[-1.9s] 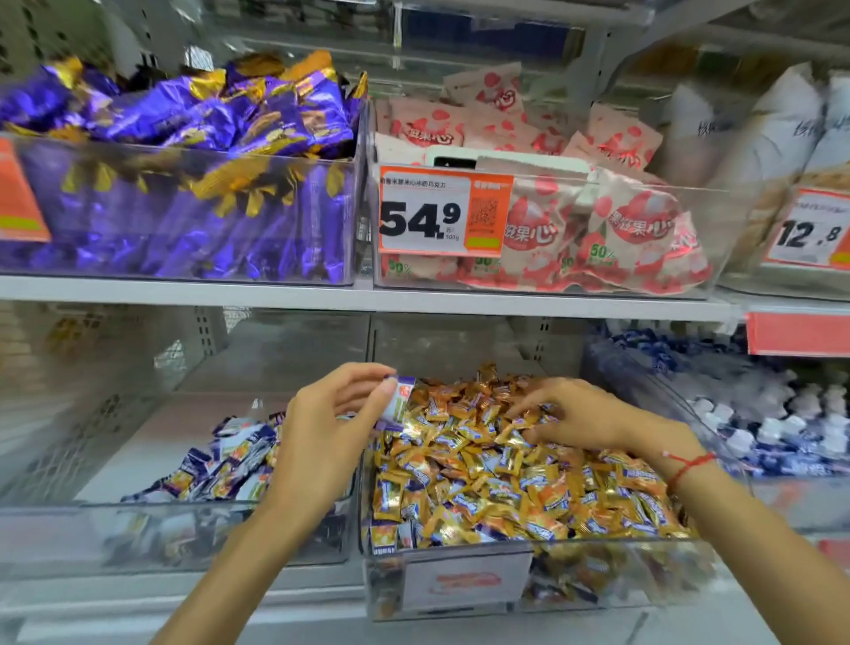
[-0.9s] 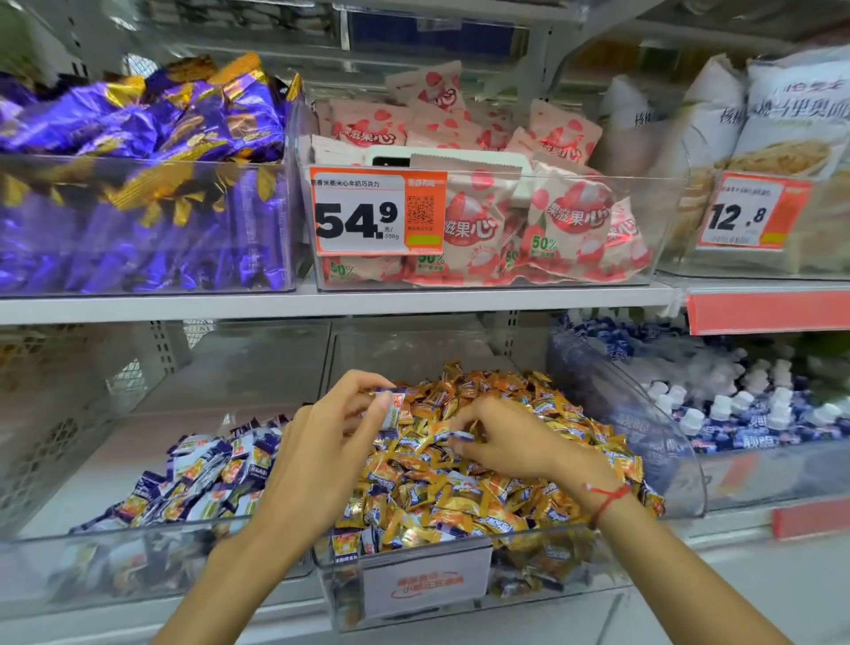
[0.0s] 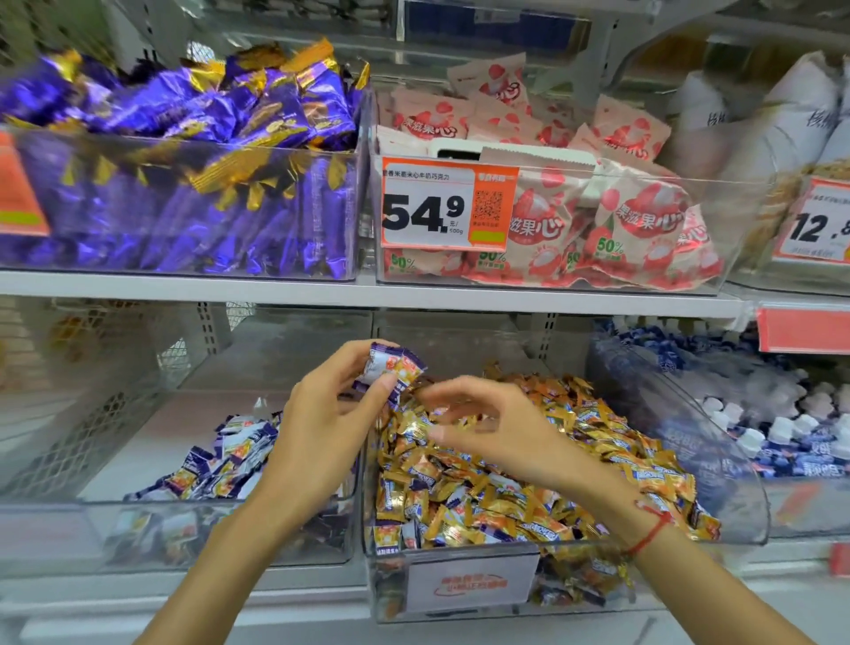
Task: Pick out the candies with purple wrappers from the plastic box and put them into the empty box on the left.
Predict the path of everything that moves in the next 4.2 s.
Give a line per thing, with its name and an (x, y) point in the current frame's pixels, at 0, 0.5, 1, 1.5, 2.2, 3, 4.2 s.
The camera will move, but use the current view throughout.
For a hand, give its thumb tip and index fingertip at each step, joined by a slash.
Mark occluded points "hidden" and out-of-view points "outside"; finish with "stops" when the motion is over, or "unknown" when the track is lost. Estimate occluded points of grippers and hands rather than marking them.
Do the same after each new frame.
purple and white wrapped candies: (390, 368) (378, 374) (382, 372) (378, 368) (357, 372) (332, 377) hidden
purple wrapped candy: (405, 364) (392, 371) (396, 368) (393, 365) (374, 370) (346, 376) hidden
purple wrapped candy: hidden hidden (442, 523) (487, 409) (417, 429) (473, 398) hidden
left hand: (399, 376)/(407, 358) (389, 383)/(393, 365) (391, 375)/(397, 360) (385, 375)/(390, 354) (368, 377)/(371, 358) (339, 384)/(342, 359) (290, 390)/(276, 362)
right hand: (425, 428)/(412, 391) (465, 432)/(435, 419) (432, 541)/(394, 524) (456, 417)/(451, 412) (397, 439)/(407, 433) (457, 411)/(457, 370) (345, 388)/(324, 352)

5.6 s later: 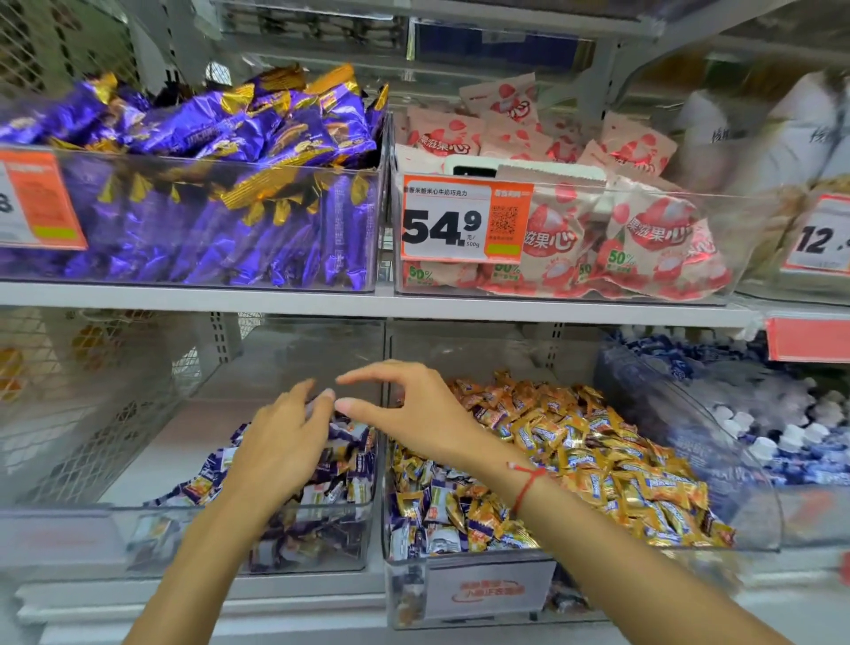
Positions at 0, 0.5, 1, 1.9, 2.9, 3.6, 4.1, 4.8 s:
purple and white wrapped candies: hidden hidden (434, 446) (537, 387) (558, 401) (559, 419) (563, 419) (559, 428)
purple wrapped candy: hidden hidden hidden hidden hidden (471, 433) (544, 387) hidden
left hand: (327, 387)/(315, 371) (391, 417)/(391, 382) (387, 420)/(392, 390) (470, 406)/(488, 392) (509, 386)/(484, 360) (479, 432)/(476, 424) (558, 395)/(543, 376) (522, 456)/(502, 444)

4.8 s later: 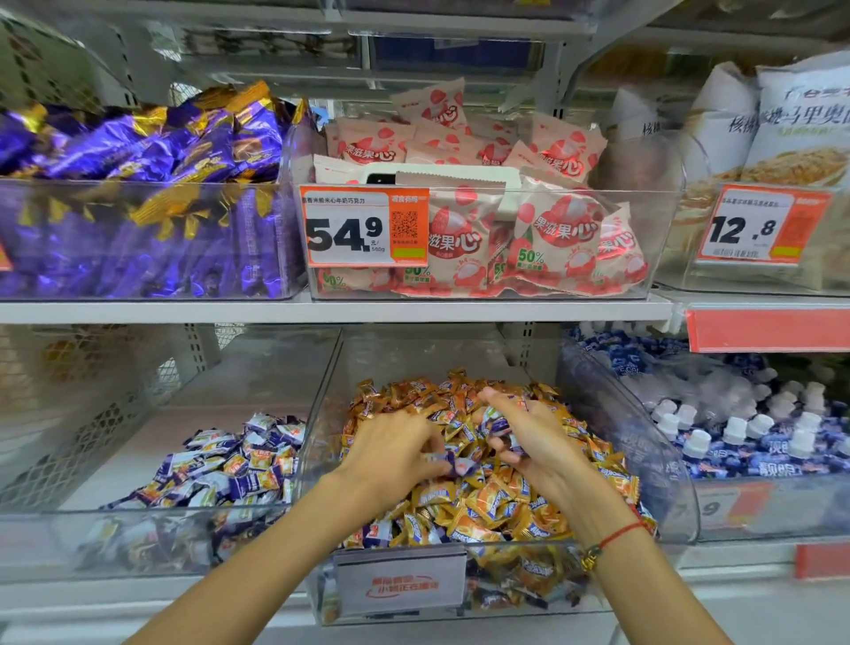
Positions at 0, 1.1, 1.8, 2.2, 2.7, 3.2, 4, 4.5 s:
purple and white wrapped candies: hidden hidden (401, 397) (307, 401) (297, 392) (276, 412) (262, 408) (277, 409)
purple wrapped candy: hidden hidden hidden hidden hidden (364, 413) (256, 401) (271, 403)
purple and white wrapped candies: hidden hidden hidden hidden hidden hidden (353, 521) (408, 408)
left hand: (456, 456)/(441, 444) (349, 401)/(359, 368) (419, 397)/(431, 377) (330, 395)/(346, 382) (307, 378)/(332, 393) (286, 400)/(306, 403) (272, 392)/(279, 419) (290, 401)/(299, 420)
right hand: (482, 390)/(482, 399) (405, 434)/(395, 427) (417, 381)/(415, 388) (432, 437)/(425, 440) (367, 415)/(361, 407) (360, 423)/(366, 418) (343, 542)/(336, 513) (398, 428)/(433, 436)

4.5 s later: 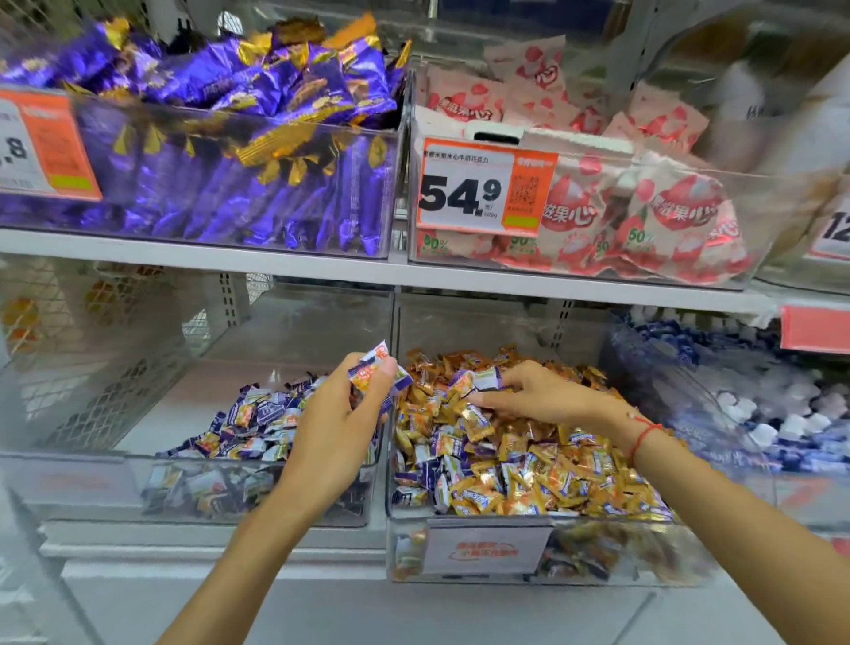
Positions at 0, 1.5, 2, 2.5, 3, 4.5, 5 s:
purple and white wrapped candies: (377, 371) (376, 368) (310, 361) hidden hidden hidden hidden
purple wrapped candy: (371, 364) (369, 360) (309, 356) hidden hidden hidden hidden
purple and white wrapped candies: (479, 380) (506, 381) (472, 384) hidden hidden hidden hidden
purple wrapped candy: hidden hidden hidden hidden hidden (530, 413) (541, 389)
purple and white wrapped candies: hidden hidden hidden hidden hidden (596, 424) (617, 398)
left hand: (394, 364)/(394, 384) (390, 359)/(397, 372) (328, 353)/(329, 375) (312, 359)/(300, 336) (399, 399)/(402, 359) (533, 417)/(531, 387) (561, 391)/(548, 364)
right hand: (469, 399)/(504, 410) (479, 393)/(475, 364) (446, 392)/(446, 393) (360, 371)/(341, 338) (415, 510)/(402, 439) (571, 426)/(561, 401) (617, 386)/(604, 386)

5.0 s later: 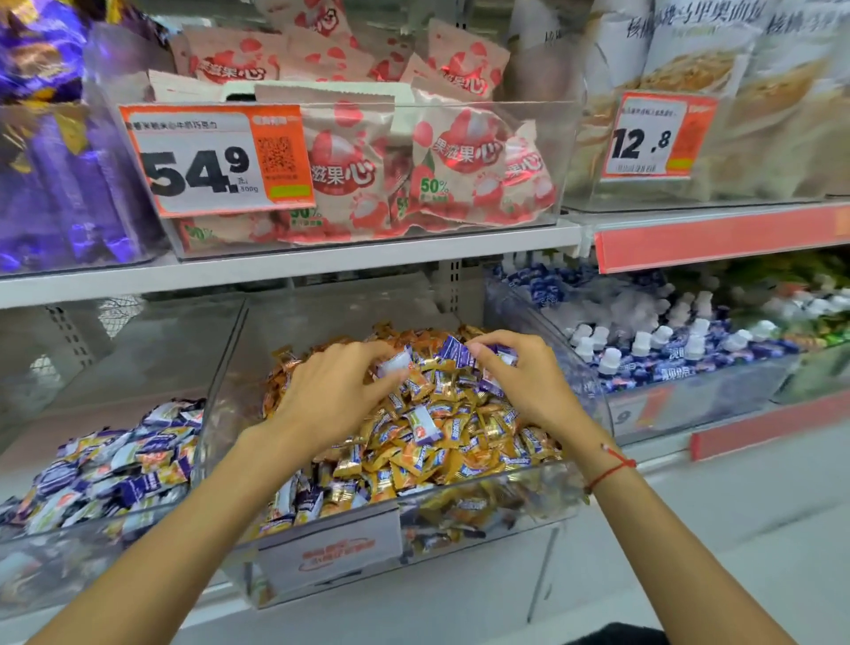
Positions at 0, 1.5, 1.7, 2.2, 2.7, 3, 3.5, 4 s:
purple wrapped candy: (393, 364) (35, 437) (13, 450) hidden hidden hidden hidden hidden
purple and white wrapped candies: (475, 355) (107, 409) hidden hidden hidden hidden hidden hidden
purple wrapped candy: hidden hidden hidden hidden (364, 384) (287, 357) (215, 364) (162, 383)
purple wrapped candy: hidden hidden hidden hidden hidden hidden (374, 389) (374, 363)
left hand: (409, 363)/(401, 336) (73, 440)/(58, 392) (25, 444)/(45, 392) (206, 404)/(223, 369) (218, 408)/(231, 373) (232, 383)/(236, 339) (227, 373)/(240, 368) (171, 364)/(201, 363)
right hand: (471, 343)/(464, 346) (86, 429)/(79, 393) (131, 413)/(107, 389) (316, 391)/(297, 395) (362, 391)/(354, 359) (299, 356)/(302, 331) (370, 394)/(355, 384) (365, 368)/(372, 352)

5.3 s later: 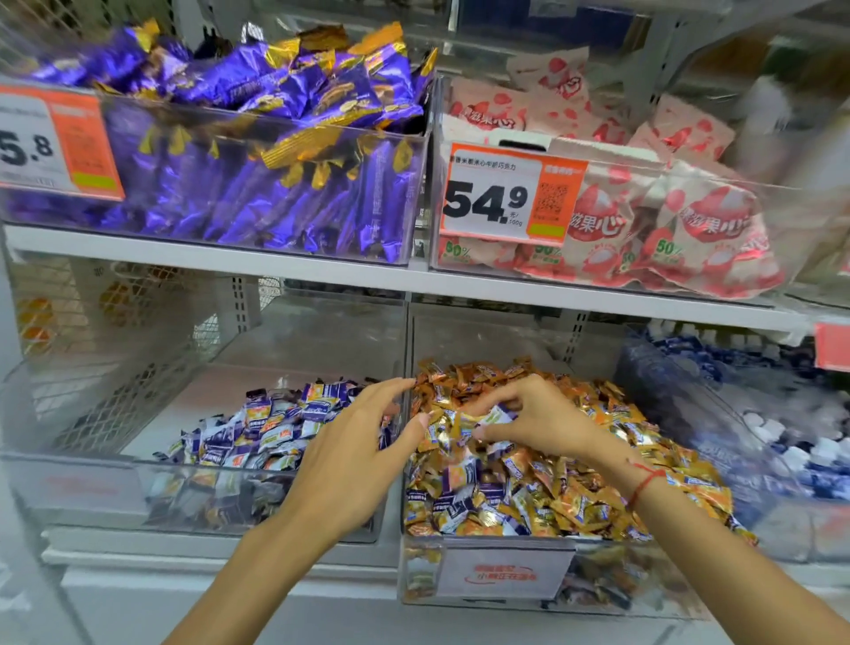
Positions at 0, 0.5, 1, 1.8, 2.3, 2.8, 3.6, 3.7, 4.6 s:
purple wrapped candy: (493, 420) (514, 396) (471, 365) hidden hidden hidden hidden hidden hidden
purple wrapped candy: hidden hidden hidden (439, 453) (384, 385) (379, 397) (333, 367) (296, 356) hidden
purple and white wrapped candies: hidden hidden hidden hidden hidden (478, 405) (458, 356) (393, 359) hidden
left hand: (427, 412)/(421, 368) (497, 416)/(487, 379) (486, 380)/(482, 349) (416, 407)/(425, 384) (381, 367)/(389, 364) (392, 379)/(398, 378) (345, 354)/(341, 344) (313, 345)/(304, 329) (474, 408)/(482, 393)
right hand: (468, 437)/(466, 419) (515, 380)/(517, 373) (491, 364)/(468, 350) (437, 460)/(432, 443) (435, 430)/(427, 427) (466, 418)/(462, 401) (445, 366)/(447, 382) (378, 372)/(382, 376) (535, 453)/(513, 431)

